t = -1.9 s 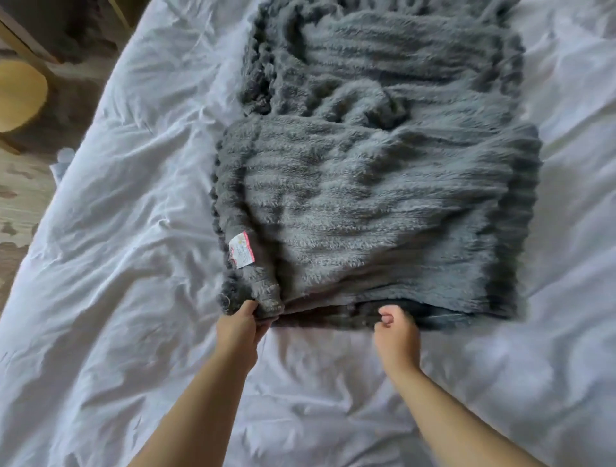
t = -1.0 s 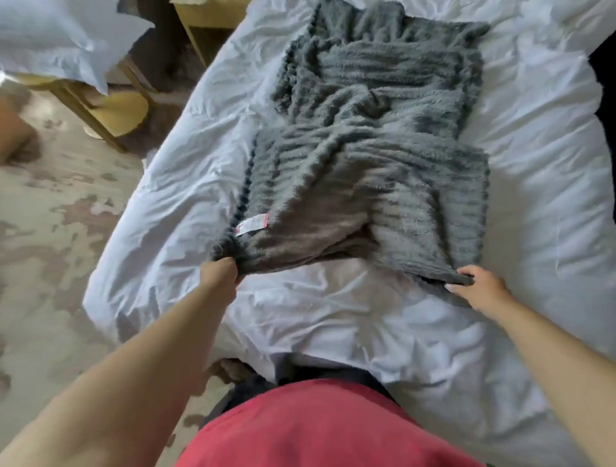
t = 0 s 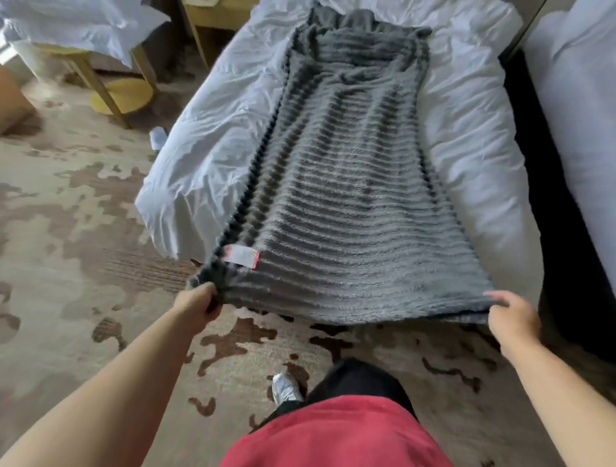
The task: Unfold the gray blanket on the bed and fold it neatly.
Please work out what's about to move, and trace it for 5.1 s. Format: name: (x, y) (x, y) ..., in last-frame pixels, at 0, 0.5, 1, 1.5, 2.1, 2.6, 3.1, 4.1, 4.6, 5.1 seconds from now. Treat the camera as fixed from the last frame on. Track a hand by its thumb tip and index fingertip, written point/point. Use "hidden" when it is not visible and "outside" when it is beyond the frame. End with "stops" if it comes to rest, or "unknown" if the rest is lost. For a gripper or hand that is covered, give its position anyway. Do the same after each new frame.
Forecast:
gray ribbed fleece blanket: (351, 183) (353, 216) (352, 209) (348, 168) (345, 148) (345, 152) (346, 156) (354, 124) (344, 150) (332, 182)
left hand: (215, 292)/(214, 287) (186, 339)/(181, 328) (212, 331)/(204, 340) (203, 245)/(200, 243) (233, 187)/(230, 186) (261, 159)/(265, 163) (274, 240)/(271, 247) (240, 154)/(252, 149) unknown
right hand: (504, 317)/(483, 296) (547, 394)/(527, 379) (521, 370)/(522, 356) (517, 286)/(514, 290) (508, 207)/(503, 209) (454, 175)/(458, 168) (436, 244)/(434, 241) (488, 177)/(490, 172) unknown

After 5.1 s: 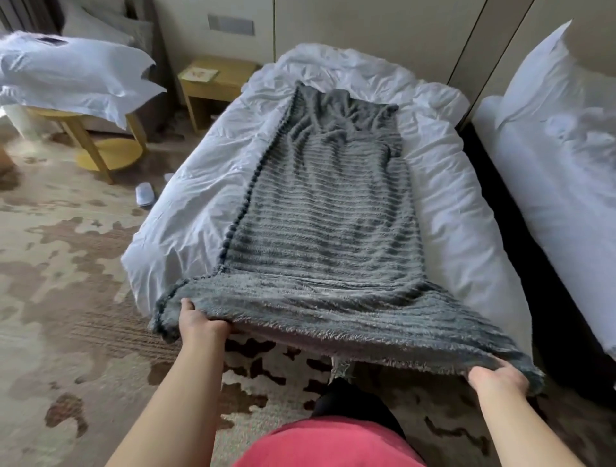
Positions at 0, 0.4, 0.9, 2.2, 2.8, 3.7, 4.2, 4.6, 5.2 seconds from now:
gray ribbed fleece blanket: (332, 236) (336, 213) (342, 186) (335, 200) (333, 200) (345, 213) (343, 254) (346, 219) (339, 202)
left hand: (193, 291)/(213, 295) (216, 251)/(223, 250) (245, 185)/(251, 184) (256, 272)/(253, 293) (269, 245)/(277, 254) (251, 259)/(242, 271) (231, 317)/(224, 328) (245, 247)/(244, 253) (273, 201)/(272, 222)
right hand: (470, 380)/(478, 371) (482, 318)/(489, 306) (457, 229)/(458, 232) (430, 306)/(424, 319) (409, 275)/(401, 276) (441, 303)/(469, 278) (485, 384)/(490, 384) (483, 288)/(487, 288) (420, 216)/(419, 231)

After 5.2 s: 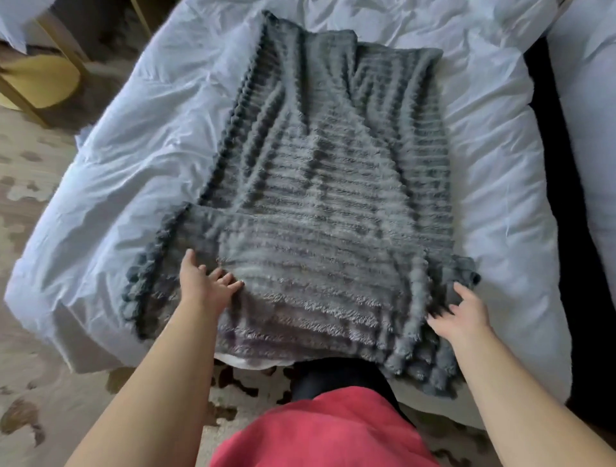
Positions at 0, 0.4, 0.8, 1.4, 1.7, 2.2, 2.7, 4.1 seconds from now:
gray ribbed fleece blanket: (322, 217) (322, 220) (322, 220) (321, 230) (331, 224) (310, 364) (292, 447) (307, 286)
left hand: (198, 247)/(207, 267) (191, 255)/(197, 272) (162, 358)/(171, 373) (225, 298)/(241, 300) (208, 322)/(210, 325) outside outside (175, 411)/(189, 411)
right hand: (448, 281)/(440, 293) (446, 298)/(441, 311) (445, 443)/(436, 454) (433, 353)/(419, 343) (466, 362)/(466, 363) outside outside outside

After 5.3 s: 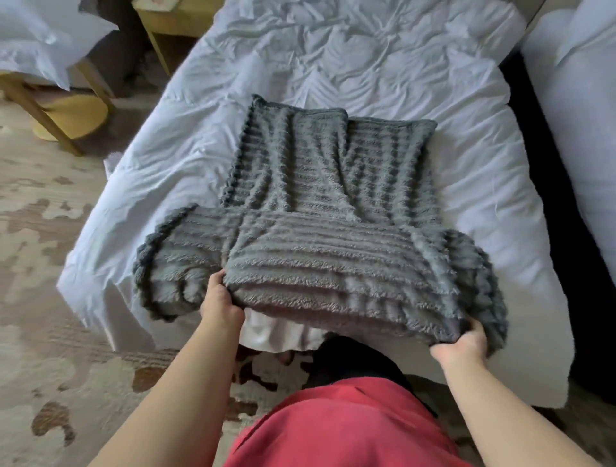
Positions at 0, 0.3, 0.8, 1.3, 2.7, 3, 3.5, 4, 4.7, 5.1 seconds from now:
gray ribbed fleece blanket: (327, 231) (327, 299) (317, 385) (329, 291) (328, 249) (328, 244) (330, 241) (327, 221) (310, 248) (302, 251)
left hand: (234, 265)/(240, 267) (210, 333)/(212, 333) (195, 402)/(208, 395) (234, 277)/(240, 271) (294, 228)/(294, 223) (297, 219)/(295, 197) (300, 189)/(299, 185) (257, 169)/(259, 169) (212, 220)/(204, 204) (204, 216)/(199, 211)
right hand: (460, 308)/(446, 298) (504, 386)/(486, 367) outside/(489, 456) (492, 313)/(475, 313) (363, 238)/(378, 234) (358, 222)/(367, 224) (372, 208)/(374, 200) (392, 185)/(387, 178) (287, 235)/(286, 217) (290, 253)/(285, 230)

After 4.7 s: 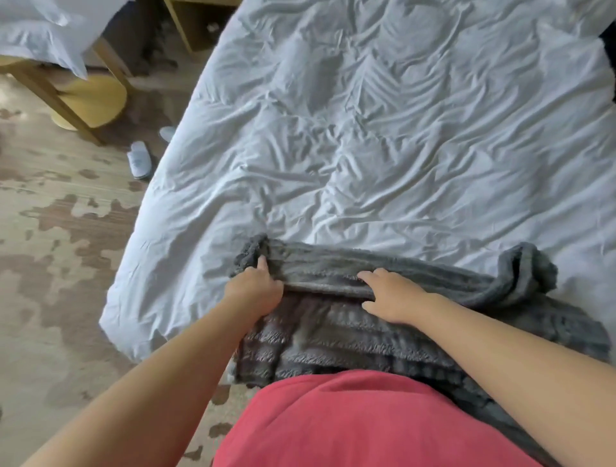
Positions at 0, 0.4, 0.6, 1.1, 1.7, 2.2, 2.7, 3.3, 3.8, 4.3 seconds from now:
gray ribbed fleece blanket: (395, 323) (385, 327) (382, 322) (386, 325) (399, 316) (421, 323) (432, 325) (419, 331) (424, 329) (456, 339)
left hand: (273, 279)/(260, 252) (261, 268)/(254, 260) (255, 246)/(262, 241) (246, 315)/(244, 301) (376, 303)/(373, 275) (454, 328)/(436, 293) (459, 342)/(440, 310) (447, 360)/(432, 324) (489, 340)/(479, 296) (508, 338)/(548, 333)
right hand: (364, 301)/(358, 272) (365, 320)/(355, 285) (362, 314)/(357, 282) (374, 317)/(362, 286) (388, 325)/(383, 298) (528, 275)/(529, 278) (528, 257)/(525, 242) (517, 290)/(527, 298) (568, 389)/(567, 381) outside/(608, 349)

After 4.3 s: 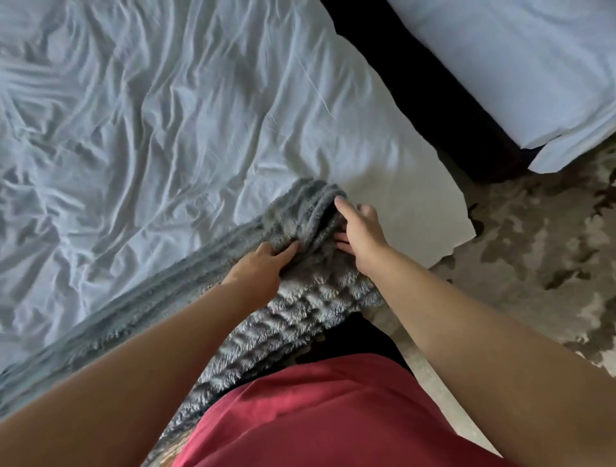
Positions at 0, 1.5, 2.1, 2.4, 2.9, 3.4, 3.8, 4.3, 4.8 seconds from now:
gray ribbed fleece blanket: (212, 318) (190, 311) (219, 281) (220, 284) (174, 322) (142, 351) (156, 339) (184, 319) (168, 333)
left hand: (269, 267)/(297, 234) (274, 284)/(267, 234) (254, 224)/(240, 205) (272, 258)/(252, 235) (229, 283)/(239, 281) (88, 297)/(59, 287) (153, 273)/(149, 292) (237, 240)/(209, 247) (204, 281)/(214, 281)
right hand: (332, 200)/(349, 206) (303, 210)/(308, 214) (338, 169)/(341, 175) (328, 164)/(332, 172) (199, 249)/(223, 213) (164, 313)/(193, 264) (222, 259)/(203, 261) (287, 236)/(237, 240) (220, 266)/(189, 242)

